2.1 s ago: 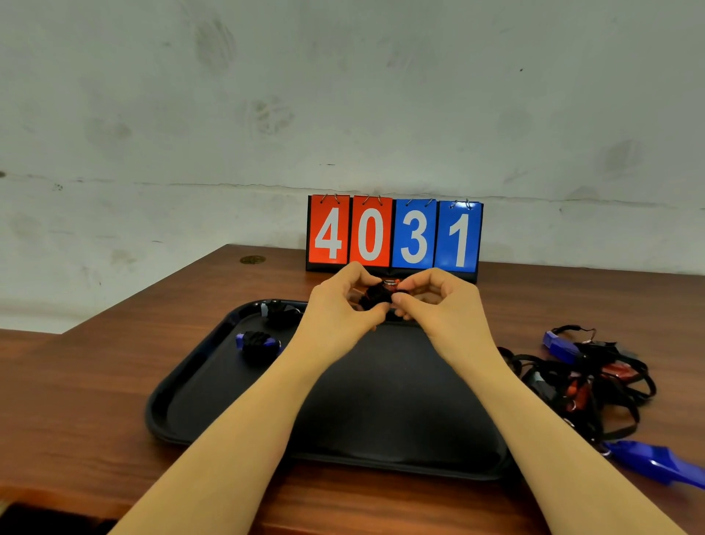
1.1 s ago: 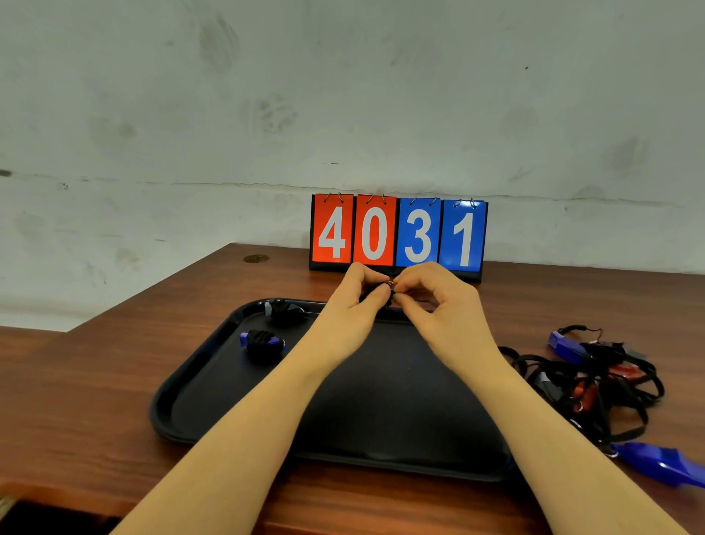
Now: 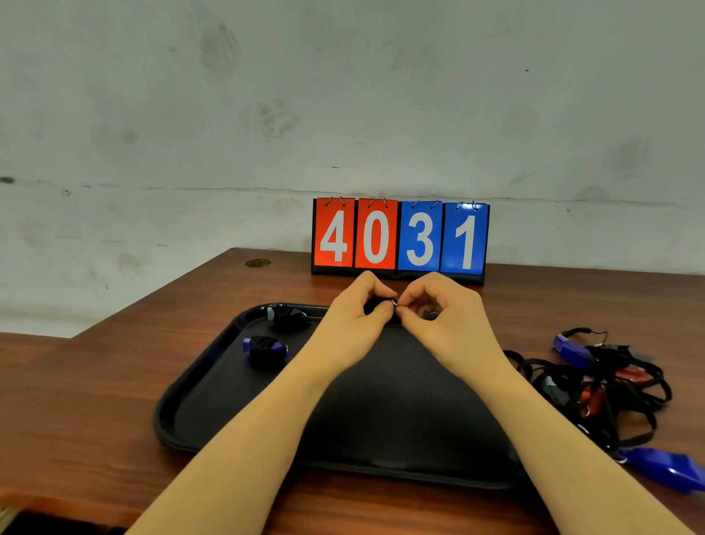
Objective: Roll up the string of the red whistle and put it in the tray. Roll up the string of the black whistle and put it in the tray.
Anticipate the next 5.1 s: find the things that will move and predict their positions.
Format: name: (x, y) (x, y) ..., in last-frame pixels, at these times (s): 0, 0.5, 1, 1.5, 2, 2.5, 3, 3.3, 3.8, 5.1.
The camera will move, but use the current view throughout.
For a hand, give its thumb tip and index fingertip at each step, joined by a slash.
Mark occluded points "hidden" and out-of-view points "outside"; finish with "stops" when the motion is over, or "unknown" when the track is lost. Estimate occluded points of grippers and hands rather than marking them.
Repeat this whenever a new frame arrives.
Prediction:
red whistle with black string: (382, 307) (389, 304) (387, 300) (388, 301) (397, 296) (400, 294) (314, 354) (255, 384) (230, 400) (219, 404)
left hand: (395, 298)/(400, 294) (405, 312)/(403, 286) (396, 305)/(397, 277) (396, 307)/(395, 279) (401, 303)/(404, 278) (405, 293)/(401, 273) (316, 374)/(322, 332) (247, 406)/(246, 372) (221, 415)/(228, 378) (494, 359)/(493, 358)
right hand: (395, 308)/(397, 299) (408, 301)/(413, 293) (408, 296)/(403, 279) (405, 298)/(406, 293) (421, 284)/(418, 284) (423, 276)/(420, 280) (342, 341)/(343, 350) (280, 372)/(276, 372) (244, 398)/(241, 397) (546, 353)/(521, 339)

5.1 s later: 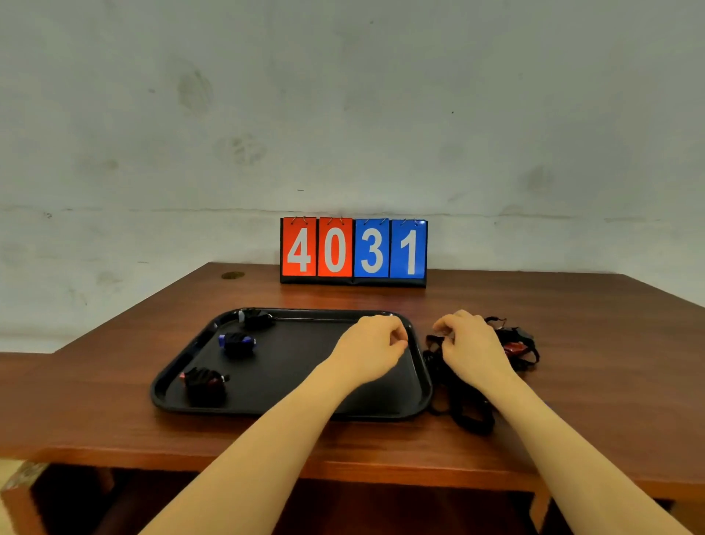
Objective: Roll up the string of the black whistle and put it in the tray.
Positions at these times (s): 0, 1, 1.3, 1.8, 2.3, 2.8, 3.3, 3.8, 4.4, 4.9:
black whistle with black string: (454, 363) (454, 363) (455, 362) (434, 348) (418, 338) (407, 344) (396, 336) (361, 306) (344, 301) (344, 300)
blue whistle with black string: (512, 403) (512, 403) (512, 403) (484, 387) (457, 373) (433, 359) (429, 365) (412, 356) (393, 345) (394, 344)
left hand: (406, 337)/(407, 337) (450, 327)/(447, 300) (449, 324)/(454, 324) (384, 269)/(389, 267) (331, 247)/(339, 244) (303, 247)/(311, 246) (369, 302)/(367, 298) (368, 305)/(367, 291) (350, 298)/(346, 279) (353, 297)/(349, 279)
right hand: (447, 333)/(433, 324) (462, 289)/(435, 278) (466, 285)/(451, 286) (398, 301)/(393, 307) (359, 267)/(363, 273) (361, 283)/(359, 297) (397, 255)/(386, 263) (388, 264)/(380, 268) (357, 302)/(350, 299) (372, 276)/(367, 281)

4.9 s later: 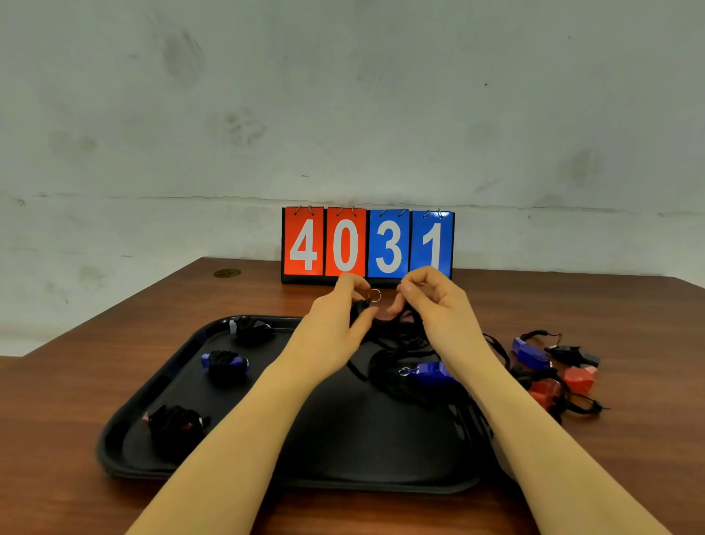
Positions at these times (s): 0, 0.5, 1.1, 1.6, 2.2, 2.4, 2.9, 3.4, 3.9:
black whistle with black string: (361, 309) (360, 286) (369, 281) (365, 284) (387, 277) (382, 274) (374, 290) (386, 315) (401, 330)
left hand: (376, 307)/(370, 284) (359, 296)/(363, 258) (365, 283)/(362, 266) (351, 283)/(355, 267) (367, 292)/(372, 282) (364, 289)/(370, 282) (358, 292)/(362, 282) (377, 316)/(378, 301) (382, 325)/(387, 314)
right hand: (402, 282)/(395, 289) (410, 288)/(409, 294) (395, 289)/(383, 292) (428, 273)/(416, 281) (411, 282)/(412, 285) (373, 305)/(372, 306) (369, 312)/(354, 300) (382, 297)/(374, 286) (394, 297)/(391, 290)

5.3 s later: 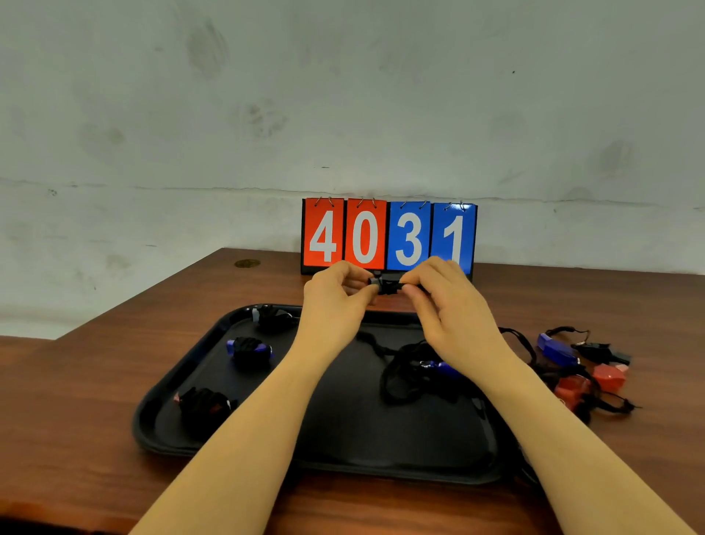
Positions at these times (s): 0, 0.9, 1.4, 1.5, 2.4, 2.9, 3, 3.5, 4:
black whistle with black string: (387, 287) (424, 291) (386, 264) (381, 265) (400, 289) (422, 309) (426, 296) (399, 273) (384, 284)
left hand: (374, 283)/(374, 275) (401, 293)/(407, 278) (368, 271)/(367, 262) (363, 271)/(364, 263) (381, 284)/(388, 277) (402, 297)/(410, 288) (403, 293)/(411, 284) (378, 276)/(380, 270) (366, 277)/(370, 271)
right hand: (406, 283)/(401, 288) (423, 283)/(419, 284) (398, 289)/(383, 300) (397, 290)/(382, 299) (415, 277)/(410, 272) (426, 277)/(424, 271) (429, 274)/(425, 268) (397, 300)/(391, 309) (402, 291)/(397, 289)

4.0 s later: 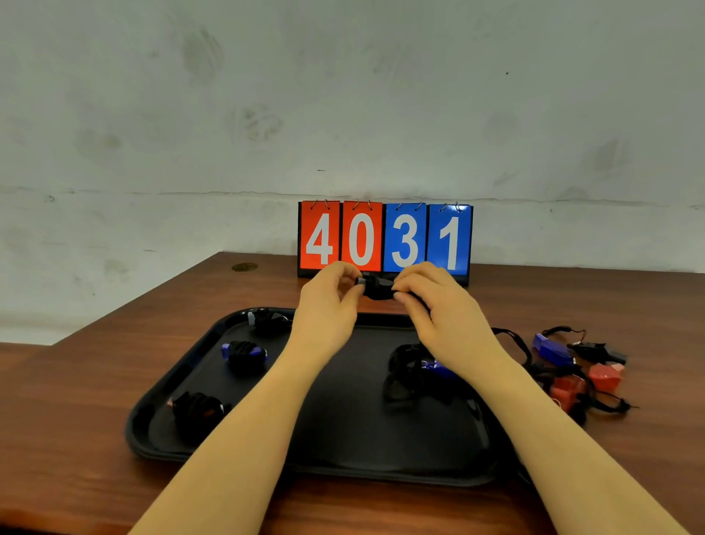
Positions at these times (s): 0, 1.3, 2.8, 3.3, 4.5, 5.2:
black whistle with black string: (378, 287) (389, 270) (402, 302) (410, 301) (397, 285) (391, 290)
left hand: (361, 280)/(365, 274) (370, 275)/(370, 270) (382, 298)/(387, 288) (391, 298)/(397, 293) (394, 287)/(387, 253) (399, 295)/(398, 275)
right hand: (396, 294)/(391, 291) (396, 298)/(383, 296) (416, 285)/(405, 278) (422, 285)/(411, 287) (408, 289)/(404, 281) (410, 286)/(408, 284)

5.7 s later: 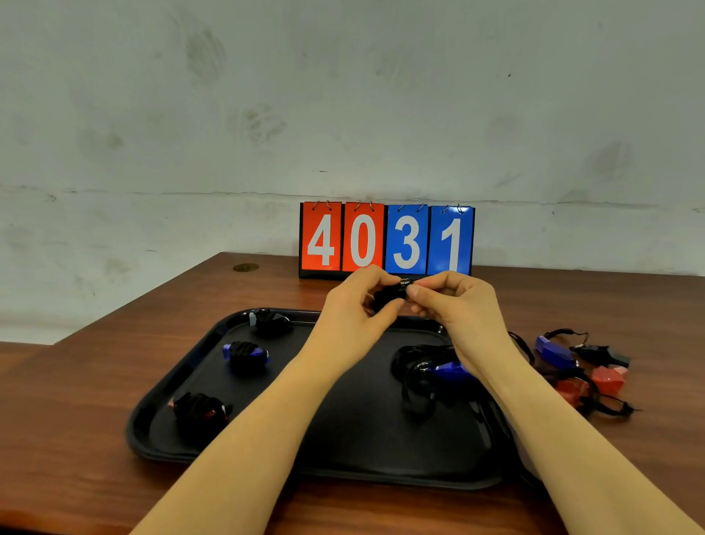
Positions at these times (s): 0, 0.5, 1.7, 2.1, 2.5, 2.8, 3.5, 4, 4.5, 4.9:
right hand: (410, 289)/(408, 285) (410, 289)/(410, 278) (413, 286)/(411, 275) (412, 296)/(413, 292) (405, 294)/(402, 289) (401, 295)/(395, 289) (408, 288)/(404, 279) (405, 297)/(407, 294) (406, 296)/(408, 295) (406, 298)/(407, 300)

